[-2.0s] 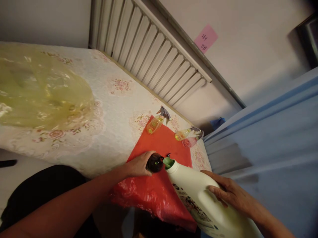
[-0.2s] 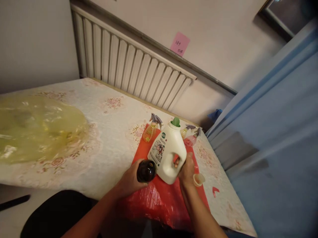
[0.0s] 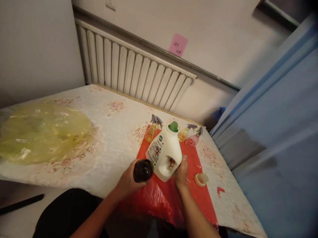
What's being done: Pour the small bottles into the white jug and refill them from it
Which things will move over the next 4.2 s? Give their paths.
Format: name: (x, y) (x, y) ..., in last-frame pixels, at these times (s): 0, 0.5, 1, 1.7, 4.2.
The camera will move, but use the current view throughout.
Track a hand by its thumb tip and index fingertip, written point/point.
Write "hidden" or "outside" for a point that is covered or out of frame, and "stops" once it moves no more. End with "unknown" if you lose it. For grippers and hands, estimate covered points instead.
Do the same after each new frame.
dark green round bottle: (143, 171) (137, 181) (155, 193) (176, 191) (200, 150)
black pump head with tube: (174, 163) (174, 163) (174, 163) (174, 163) (208, 141)
left hand: (145, 180)/(143, 160) (140, 193)/(136, 169) (163, 209)/(155, 180) (176, 209)/(173, 178) unknown
right hand: (186, 155)/(175, 164) (185, 160)/(181, 163) (164, 215)/(167, 183) (180, 202)/(184, 178) (207, 142)/(207, 142)

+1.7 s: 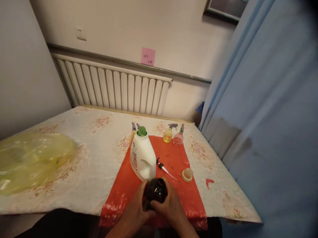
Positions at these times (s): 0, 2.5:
dark green round bottle: (156, 192) (180, 147)
black pump head with tube: (161, 166) (186, 137)
right hand: (155, 201)/(159, 177) (184, 139)/(184, 138)

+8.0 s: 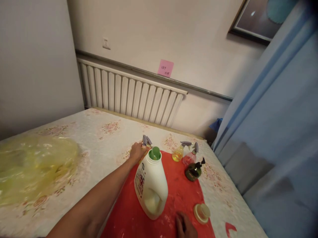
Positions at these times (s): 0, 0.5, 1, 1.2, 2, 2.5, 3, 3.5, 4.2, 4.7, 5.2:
clear yellow spray bottle: (143, 153) (134, 162) (123, 206) (129, 224) (132, 231) (129, 222) (130, 218) (130, 220) (132, 217) (134, 213) (129, 229)
grey trigger spray head with tube: (145, 141) (133, 140) (120, 173) (127, 191) (135, 200) (134, 203) (139, 195) (154, 192) (182, 198) (183, 203) (178, 209)
left hand: (147, 147)/(143, 146) (136, 149)/(132, 151) (124, 186)/(120, 189) (129, 205)/(127, 204) (136, 215)/(133, 213) (133, 218)/(134, 211) (132, 220)/(133, 212) (132, 221)/(133, 212) (135, 218)/(137, 207) (136, 216)/(137, 199) (128, 224)/(131, 215)
right hand: (178, 216)/(177, 214) (179, 219)/(177, 215) (180, 221)/(177, 217) (180, 222)/(176, 218) (170, 230)/(165, 222) (131, 220)/(135, 206) (134, 206)/(136, 204) (145, 206)/(148, 198) (168, 209)/(170, 199) (169, 213)/(172, 201) (166, 223)/(167, 211)

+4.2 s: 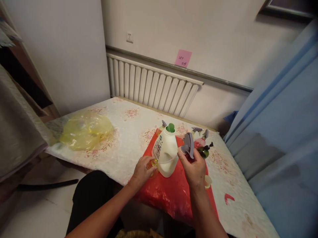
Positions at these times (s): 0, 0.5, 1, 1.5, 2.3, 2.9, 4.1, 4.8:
grey trigger spray head with tube: (188, 145) (189, 149) (186, 152) (201, 153) (176, 162) (157, 163) (157, 165) (193, 159)
left hand: (155, 165)/(156, 160) (155, 166)/(155, 157) (152, 162)/(154, 159) (159, 167)/(161, 166) (169, 178)/(169, 170) (158, 175)/(158, 169) (160, 174)/(162, 170) (178, 188)/(180, 181)
right hand: (179, 151)/(181, 149) (179, 153)/(181, 151) (177, 159)/(178, 157) (193, 159)/(193, 157) (167, 172)/(169, 171) (159, 179)/(157, 170) (163, 187)/(159, 188) (190, 181)/(188, 183)

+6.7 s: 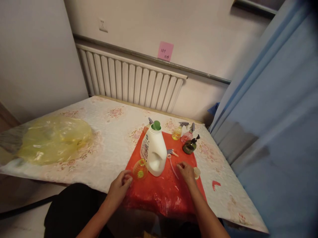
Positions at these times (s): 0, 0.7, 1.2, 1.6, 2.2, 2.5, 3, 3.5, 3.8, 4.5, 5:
white detergent jug: (154, 149) (154, 149) (153, 149) (153, 150) (150, 146) (151, 140) (166, 148) (172, 170) (171, 174) stops
left hand: (132, 177)/(131, 173) (142, 174)/(137, 159) (140, 180)/(144, 159) (138, 179)/(145, 160) (136, 178)/(143, 160) (136, 179)/(143, 160) (136, 181)/(144, 161) (136, 179)/(143, 159) (139, 178)/(144, 158) stops
right hand: (178, 164)/(178, 166) (170, 178)/(169, 178) (159, 160)/(163, 154) (157, 159)/(159, 161) (154, 151)/(158, 155) (157, 145)/(161, 149) (176, 147)/(183, 153) (178, 164)/(184, 165) (179, 168)/(185, 170) (177, 172)/(183, 173) (178, 172)/(183, 171)

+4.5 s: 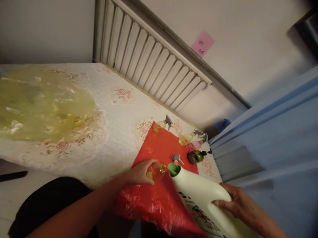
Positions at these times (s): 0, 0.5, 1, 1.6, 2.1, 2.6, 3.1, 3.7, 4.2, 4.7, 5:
right hand: (213, 200)/(214, 200) (214, 200)/(214, 197) (215, 198)/(217, 196) (216, 197)/(219, 196) (216, 195)/(219, 194) (215, 193)/(218, 193) (216, 194)/(218, 192) (216, 194)/(218, 192) stops

